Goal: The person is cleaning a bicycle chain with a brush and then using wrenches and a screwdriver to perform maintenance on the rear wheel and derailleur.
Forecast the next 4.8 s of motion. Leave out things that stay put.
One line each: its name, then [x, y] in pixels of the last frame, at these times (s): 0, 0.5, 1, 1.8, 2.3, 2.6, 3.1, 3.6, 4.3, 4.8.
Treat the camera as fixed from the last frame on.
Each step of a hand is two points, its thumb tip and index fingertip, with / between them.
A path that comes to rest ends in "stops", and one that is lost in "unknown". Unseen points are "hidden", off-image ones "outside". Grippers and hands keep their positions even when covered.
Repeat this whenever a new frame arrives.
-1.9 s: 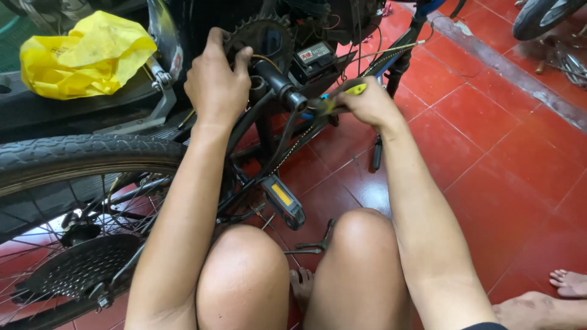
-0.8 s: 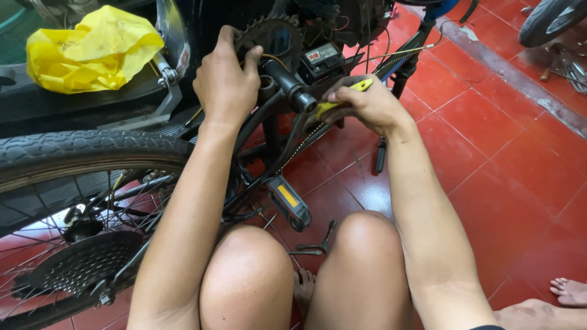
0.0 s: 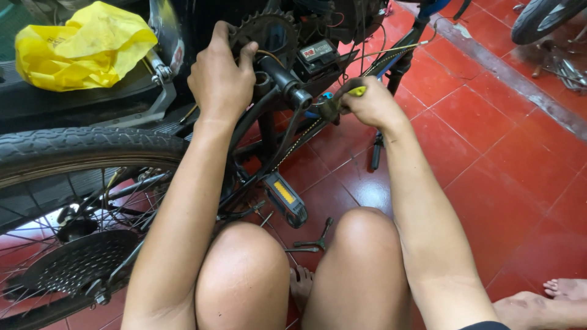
yellow-handled brush: [345, 98] [340, 108] [343, 98] [345, 100] [343, 100] [342, 102] [347, 102] [346, 81] [322, 63] [292, 81]
left hand: [249, 46]/[233, 38] [250, 47]/[234, 39] [252, 47]/[235, 39] [253, 48]/[237, 40] [253, 48]/[235, 40] [251, 49]/[234, 40] [250, 48]/[234, 38] [253, 47]/[237, 39] [247, 45]/[232, 41] [211, 45]/[194, 29]
right hand: [347, 100]/[339, 100] [340, 110]/[334, 110] [342, 101]/[336, 103] [345, 101]/[336, 101] [341, 98]/[335, 100] [335, 104]/[329, 104] [343, 102]/[334, 100] [343, 78]/[331, 71] [309, 74]/[302, 60] [278, 96]/[270, 77]

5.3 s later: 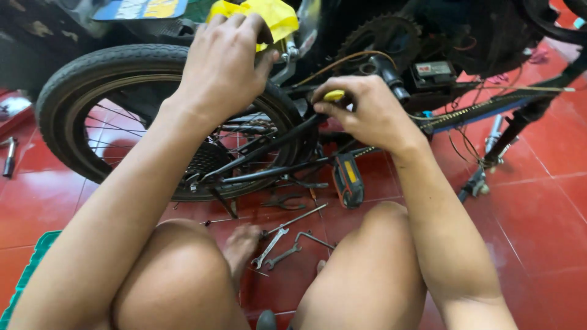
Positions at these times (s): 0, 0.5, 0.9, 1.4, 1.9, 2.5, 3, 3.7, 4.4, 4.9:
yellow-handled brush: [332, 96] [337, 55] [319, 68] [327, 44] [289, 63] [338, 42] [328, 50] [318, 64] [318, 68] [327, 59]
left hand: [271, 54]/[258, 35] [298, 123]/[290, 108] [293, 165]/[294, 145] [287, 168]/[290, 156] [288, 170]/[292, 155] [284, 174]/[287, 148] [286, 179]/[290, 150] [286, 181]/[289, 152] [314, 144]/[313, 135] [316, 146]/[318, 138]
right hand: [323, 113]/[315, 100] [323, 57]/[326, 51] [298, 71]/[307, 69] [312, 46]/[318, 41] [270, 76]/[271, 69] [326, 48]/[327, 37] [315, 58]/[317, 46] [307, 68]/[308, 49] [309, 76]/[306, 67] [316, 63]/[315, 59]

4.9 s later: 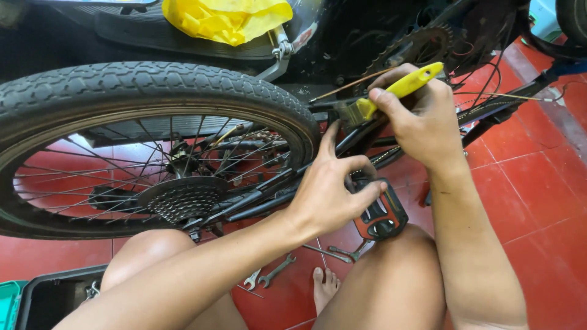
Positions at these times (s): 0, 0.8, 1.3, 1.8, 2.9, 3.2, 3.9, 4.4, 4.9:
yellow-handled brush: [393, 93] [430, 83] [399, 98] [437, 124] [260, 264] [247, 268] [265, 255] [270, 253] [294, 230]
left hand: [378, 191]/[375, 179] [374, 199]/[371, 186] [371, 206]/[366, 183] [327, 205]/[318, 190] [254, 179]/[260, 176] [233, 185]/[247, 175] [252, 203]/[256, 187] [264, 203]/[260, 181] [268, 202]/[264, 182]
right hand: [378, 96]/[376, 90] [413, 79]/[413, 69] [383, 100]/[381, 89] [417, 118]/[424, 115] [247, 274]/[243, 254] [236, 273]/[232, 264] [257, 258]/[257, 237] [259, 248]/[258, 241] [281, 230]/[283, 220]

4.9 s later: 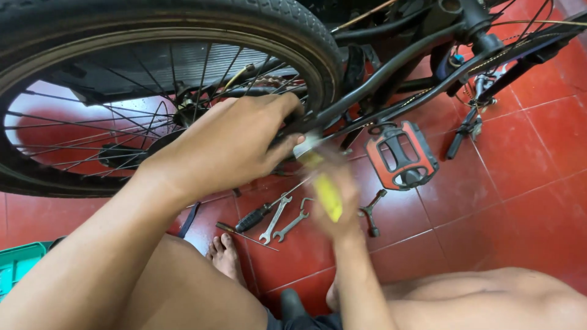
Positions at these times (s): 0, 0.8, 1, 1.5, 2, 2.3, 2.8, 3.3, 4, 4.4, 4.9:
yellow-handled brush: [321, 181] [338, 179] [314, 196] [337, 174] [327, 195] [391, 172] [301, 195] [311, 192] [377, 172] [350, 172] [319, 202]
left hand: [296, 140]/[290, 118] [303, 141]/[295, 118] [299, 145]/[299, 112] [301, 147]/[302, 115] [293, 128]/[306, 110] [293, 114]/[310, 108] [293, 114]/[308, 107] [290, 112]/[308, 108] [289, 120]/[307, 111] [290, 119]/[308, 111] [303, 122]/[308, 108]
right hand: [306, 181]/[309, 169] [329, 183]/[336, 168] [301, 201]/[296, 189] [324, 178]/[328, 162] [313, 205]/[312, 188] [381, 165]/[387, 161] [289, 200]/[287, 189] [292, 191]/[296, 178] [363, 163]/[373, 159] [331, 169]/[340, 156] [302, 191]/[301, 181]

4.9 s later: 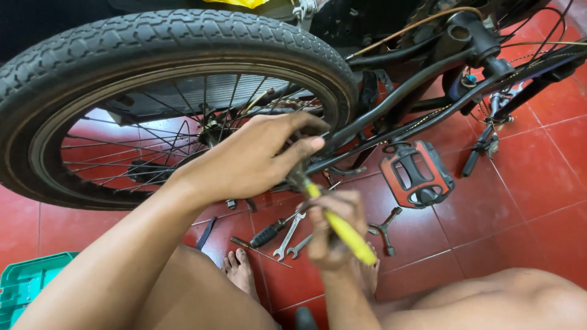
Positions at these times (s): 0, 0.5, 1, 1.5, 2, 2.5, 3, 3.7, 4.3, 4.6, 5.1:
yellow-handled brush: [332, 217] [373, 207] [459, 30] [437, 77] [343, 70] [284, 124] [272, 137] [350, 85] [425, 53] [432, 82] [442, 33]
left hand: [315, 143]/[320, 130] [325, 144]/[327, 131] [355, 114]/[347, 132] [350, 110]/[349, 108] [306, 115]/[291, 133] [276, 166]/[263, 148] [239, 157]/[255, 140] [239, 159]/[257, 146] [311, 165]/[304, 153] [326, 160]/[321, 143] [326, 143]/[315, 137]
right hand: [315, 207]/[314, 197] [348, 198]/[351, 187] [456, 56]/[450, 40] [423, 100]/[416, 76] [333, 109]/[324, 92] [285, 149]/[278, 141] [276, 156]/[268, 150] [359, 110]/[341, 105] [425, 79]/[418, 69] [453, 97]/[420, 73] [424, 64]/[423, 46]

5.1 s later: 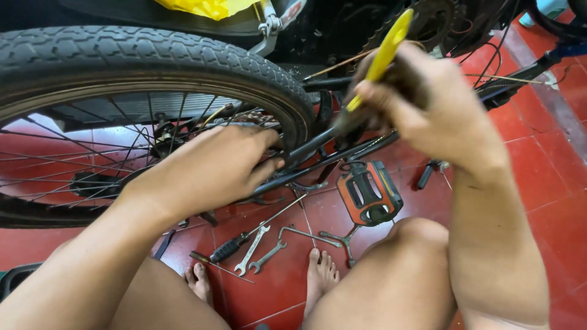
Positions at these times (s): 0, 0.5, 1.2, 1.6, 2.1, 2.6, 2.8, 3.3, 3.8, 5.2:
yellow-handled brush: [376, 69] [383, 57] [364, 77] [375, 74] [269, 120] [215, 160] [212, 149] [222, 153] [254, 140] [212, 272]
left hand: [276, 163]/[266, 156] [286, 161]/[271, 149] [258, 179]/[264, 157] [240, 191]/[245, 175] [210, 194]/[228, 190] [158, 200]/[161, 195] [159, 200]/[155, 196] [158, 205]/[155, 193] [164, 210]/[157, 194] [151, 252]/[144, 225]
right hand: [361, 95]/[360, 79] [375, 74]/[383, 60] [359, 94]/[360, 76] [365, 90]/[359, 72] [262, 146]/[265, 135] [206, 182]/[194, 159] [197, 178]/[195, 166] [210, 178]/[218, 166] [247, 162]/[249, 141] [235, 255]/[237, 250]

